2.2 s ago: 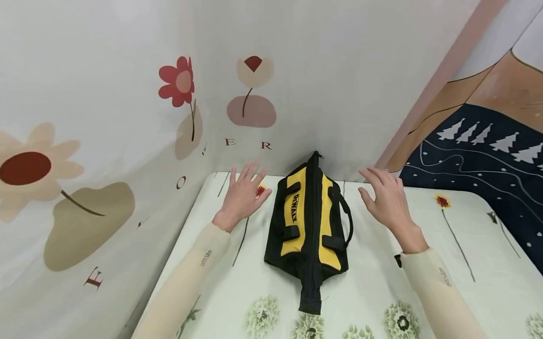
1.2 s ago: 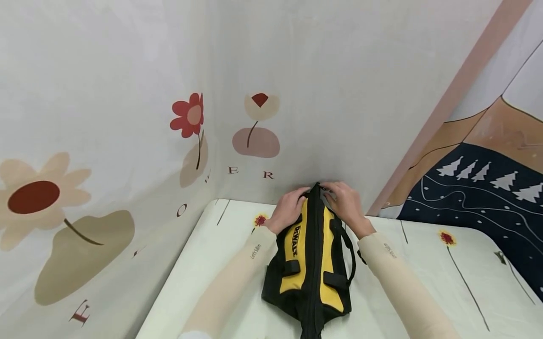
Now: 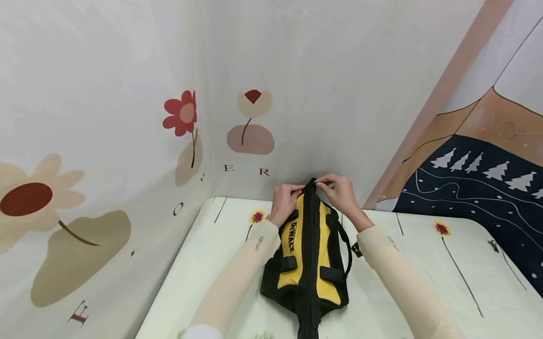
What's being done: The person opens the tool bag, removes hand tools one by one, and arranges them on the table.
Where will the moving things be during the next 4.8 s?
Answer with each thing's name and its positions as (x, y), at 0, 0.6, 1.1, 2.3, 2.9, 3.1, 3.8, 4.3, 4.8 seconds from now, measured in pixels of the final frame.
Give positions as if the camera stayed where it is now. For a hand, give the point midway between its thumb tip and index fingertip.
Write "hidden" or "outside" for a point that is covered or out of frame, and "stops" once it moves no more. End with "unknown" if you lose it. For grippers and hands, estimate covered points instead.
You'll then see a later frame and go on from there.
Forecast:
left hand: (296, 187) (294, 186) (293, 186) (293, 186) (294, 185) (294, 185) (291, 184) (301, 197) (297, 231)
right hand: (309, 184) (306, 200) (308, 215) (307, 252) (306, 304) (305, 322) (310, 295) (317, 231) (323, 241)

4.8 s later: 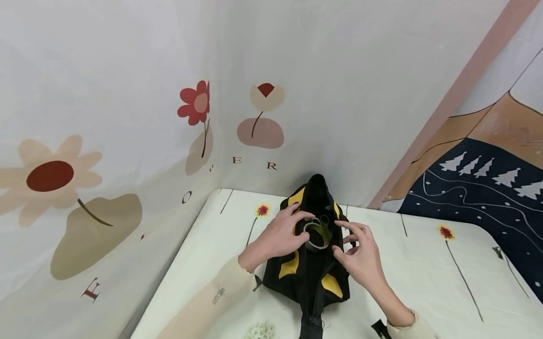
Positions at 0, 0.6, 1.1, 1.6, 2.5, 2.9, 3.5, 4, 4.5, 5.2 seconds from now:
left hand: (303, 226) (276, 225) (280, 224) (277, 227) stops
right hand: (328, 237) (348, 245) (351, 245) (346, 236) (308, 214) (296, 220) (298, 226) (301, 231) stops

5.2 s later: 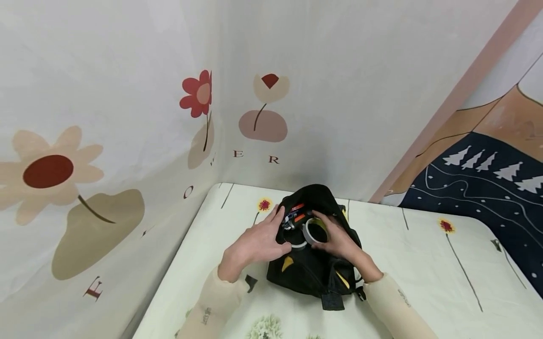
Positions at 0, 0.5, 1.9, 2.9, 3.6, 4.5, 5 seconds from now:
white tape roll with yellow core: (316, 232) (317, 229) (362, 223) (391, 223) (388, 229) (379, 243) (376, 245)
right hand: (306, 228) (307, 226) (353, 221) (381, 221) (378, 229) (368, 243) (365, 246)

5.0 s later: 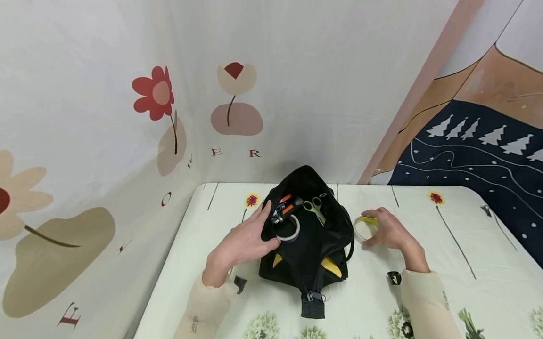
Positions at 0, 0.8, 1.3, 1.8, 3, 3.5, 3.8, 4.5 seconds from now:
right hand: (356, 232) (357, 230) (365, 213) (365, 203) (293, 196) (281, 212) (280, 217) (277, 226)

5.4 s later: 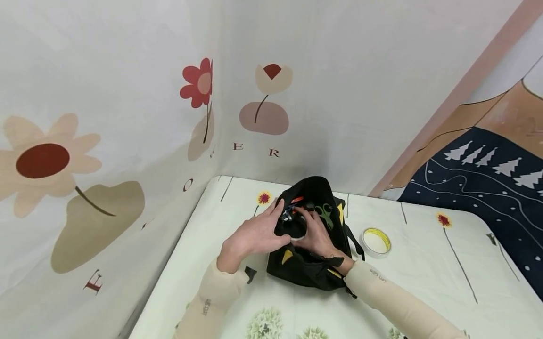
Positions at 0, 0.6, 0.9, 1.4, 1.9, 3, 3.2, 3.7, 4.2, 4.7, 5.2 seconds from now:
silver and black utility knife: (291, 211) (291, 211) (291, 211) (291, 211) (291, 211) (292, 215) (292, 215) (293, 216) (301, 211) (305, 203) (320, 202)
right hand: (284, 225) (287, 228) (288, 229) (289, 223) (299, 210) (286, 215) (286, 215) (286, 214) (294, 204) (299, 198) (320, 189)

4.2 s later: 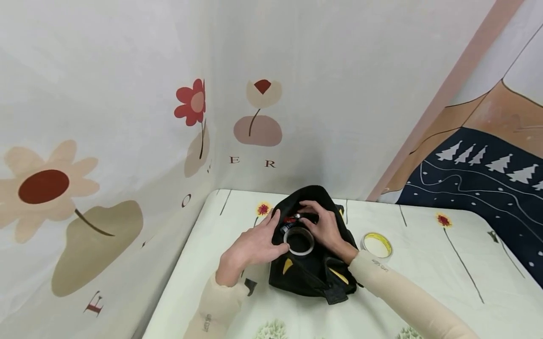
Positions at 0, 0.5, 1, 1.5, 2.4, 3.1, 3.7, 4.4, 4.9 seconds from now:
silver and black utility knife: (300, 218) (303, 210) (316, 208) (347, 203) (405, 221) (414, 236) (404, 252) stops
right hand: (292, 212) (297, 206) (316, 195) (350, 185) (411, 200) (408, 213) (395, 232) stops

